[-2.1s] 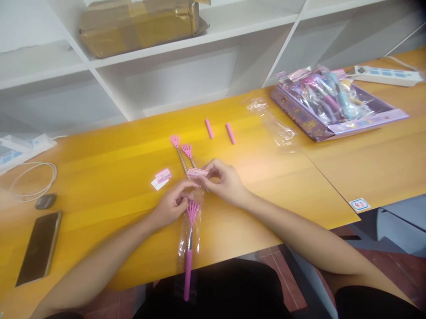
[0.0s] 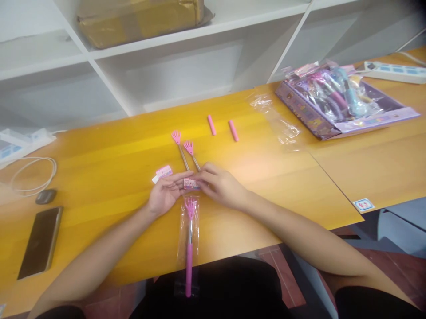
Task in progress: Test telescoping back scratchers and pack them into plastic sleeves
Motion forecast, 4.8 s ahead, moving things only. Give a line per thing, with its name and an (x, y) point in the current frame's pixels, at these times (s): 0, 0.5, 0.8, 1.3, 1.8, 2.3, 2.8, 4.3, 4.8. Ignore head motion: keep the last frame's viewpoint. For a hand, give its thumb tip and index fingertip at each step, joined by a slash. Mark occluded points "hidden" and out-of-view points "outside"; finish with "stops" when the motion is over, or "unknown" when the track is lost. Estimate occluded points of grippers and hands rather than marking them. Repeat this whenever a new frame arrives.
pink back scratcher in clear plastic sleeve: (190, 243) (189, 238) (189, 238) (191, 242) (192, 241) (195, 232) (193, 233) (192, 237) (191, 232)
left hand: (175, 181)/(193, 174) (172, 179)/(190, 169) (172, 179)/(191, 170) (178, 185)/(195, 172) (189, 191)/(189, 165) (195, 190)/(201, 186) (191, 188)/(197, 190) (193, 192)/(197, 198) (188, 187)/(192, 192)
right hand: (199, 182)/(190, 179) (199, 184)/(190, 180) (199, 186)/(189, 181) (197, 180)/(196, 172) (200, 176)/(194, 169) (202, 175)/(201, 180) (200, 180)/(198, 182) (196, 186)/(203, 190) (196, 187)/(197, 186)

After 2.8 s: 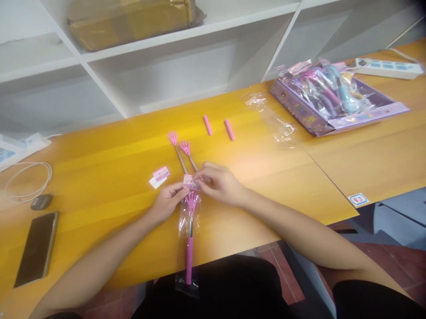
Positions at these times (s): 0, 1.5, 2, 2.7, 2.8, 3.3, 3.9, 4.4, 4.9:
pink back scratcher in clear plastic sleeve: (191, 234) (190, 238) (189, 233) (192, 235) (192, 234) (190, 228) (184, 224) (190, 236) (191, 238)
pink and white header card: (190, 182) (192, 185) (189, 179) (190, 180) (190, 179) (187, 174) (179, 177) (190, 181) (190, 181)
left hand: (188, 189)/(194, 191) (190, 193)/(195, 199) (185, 188)/(190, 193) (189, 191)/(197, 188) (188, 190)/(196, 186) (181, 185)/(187, 185) (176, 180)/(181, 181) (188, 187)/(190, 192) (186, 185)/(190, 191)
right hand: (197, 180)/(194, 183) (192, 187)/(200, 190) (193, 188)/(194, 187) (190, 194)/(183, 186) (190, 193)/(183, 184) (194, 188)/(186, 182) (198, 181)/(203, 185) (189, 186)/(200, 190) (187, 186)/(194, 193)

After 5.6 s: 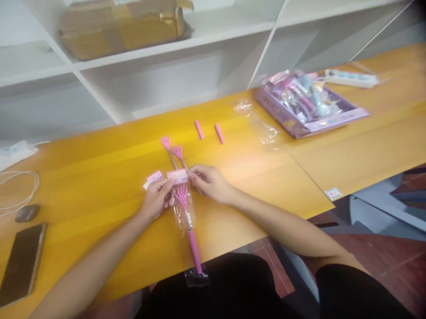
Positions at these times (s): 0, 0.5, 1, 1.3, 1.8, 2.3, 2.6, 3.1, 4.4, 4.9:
pink back scratcher in clear plastic sleeve: (190, 227) (203, 195) (301, 99) (283, 108) stops
pink and white header card: (177, 176) (175, 159) (277, 76) (255, 97) stops
telescoping metal back scratcher with pink claw: (184, 166) (184, 166) (184, 166) (184, 166) (184, 174) (228, 142) (216, 153) (211, 158) (205, 159) (198, 163)
pink tubular handle grip: (219, 134) (219, 134) (219, 134) (219, 134) (219, 134) (219, 132) (205, 143) (172, 178) (165, 174) (165, 176)
left hand: (175, 181)/(176, 190) (162, 173)/(175, 174) (164, 176)/(180, 178) (174, 187)/(178, 189) (176, 193)/(180, 194) (178, 195)/(181, 196) (178, 191)/(185, 187) (176, 184)/(182, 189) (165, 177)/(170, 168) (164, 177)/(170, 171)
right hand: (188, 175)/(190, 182) (209, 205)/(209, 206) (316, 86)/(324, 81) (245, 119)/(241, 119) (186, 168)/(189, 165) (223, 136)/(230, 136) (210, 149)/(216, 156) (214, 145)/(212, 158) (217, 150)/(208, 158) (212, 152)/(208, 165)

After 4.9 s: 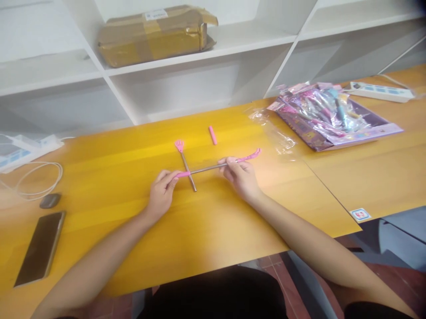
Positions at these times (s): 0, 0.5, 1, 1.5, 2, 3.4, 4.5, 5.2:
telescoping metal back scratcher with pink claw: (222, 165) (222, 160) (222, 164) (218, 170) (213, 177) (208, 188) (187, 135) (179, 149)
pink tubular handle grip: (178, 176) (180, 177) (181, 177) (183, 180) (185, 183) (191, 192) (161, 149) (166, 150)
left hand: (177, 177)/(182, 172) (179, 178)/(184, 176) (179, 178)/(183, 176) (179, 182)/(188, 176) (182, 185)/(190, 180) (187, 194)/(196, 189) (165, 159)/(176, 147) (170, 160)/(178, 154)
right hand: (228, 157)/(222, 170) (241, 143)/(230, 153) (236, 149)/(232, 157) (230, 156)/(231, 165) (222, 167)/(225, 175) (214, 181)/(214, 188) (208, 141)/(202, 145) (189, 153)/(185, 157)

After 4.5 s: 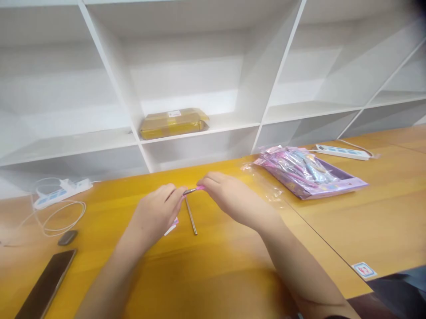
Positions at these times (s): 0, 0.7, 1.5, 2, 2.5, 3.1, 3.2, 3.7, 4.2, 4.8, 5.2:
telescoping metal back scratcher with pink claw: (191, 191) (189, 196) (192, 163) (193, 165) (196, 167) (193, 167) (193, 167) (198, 167) (200, 167) (203, 173) (191, 187)
pink tubular handle grip: (177, 195) (180, 195) (116, 177) (109, 178) (116, 182) (102, 180) (102, 180) (107, 183) (110, 182) (153, 187) (169, 194)
left hand: (178, 202)/(185, 194) (181, 202)/(186, 199) (128, 175)/(121, 177) (116, 175)/(115, 175) (120, 178)/(115, 184) (106, 174)/(102, 184) (105, 174)/(102, 183) (110, 176)/(103, 189) (115, 175)/(104, 191) (154, 182)/(144, 196) (172, 188)/(165, 204)
right hand: (205, 191)/(202, 194) (193, 198)/(190, 201) (261, 153)/(255, 153) (274, 154)/(265, 154) (277, 155)/(267, 152) (279, 158)/(264, 152) (279, 157)/(263, 152) (277, 153)/(268, 150) (278, 151)/(272, 149) (247, 155)/(242, 156) (214, 174)/(208, 175)

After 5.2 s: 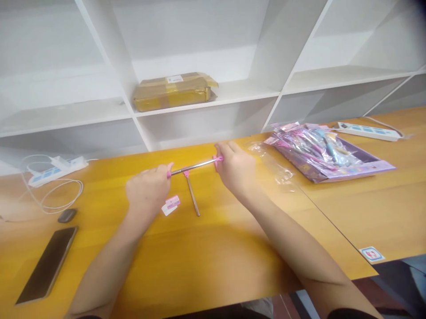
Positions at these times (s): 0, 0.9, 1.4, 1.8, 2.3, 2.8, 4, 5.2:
telescoping metal back scratcher with pink claw: (193, 167) (188, 178) (189, 179) (189, 175) (186, 156) (202, 152) (209, 148) (213, 146)
pink tubular handle grip: (168, 175) (179, 180) (179, 179) (177, 176) (133, 162) (85, 167) (105, 161) (111, 161)
left hand: (171, 167)/(163, 185) (180, 174)/(171, 185) (182, 171)/(171, 185) (178, 166)/(167, 183) (135, 152)/(125, 169) (89, 152)/(77, 171) (111, 156)/(98, 171) (113, 154)/(103, 170)
right hand: (221, 152)/(213, 153) (197, 172)/(199, 177) (198, 172)/(202, 178) (198, 167)/(206, 177) (227, 144)/(239, 156) (301, 120)/(320, 137) (302, 124)/(317, 136) (302, 125)/(312, 137)

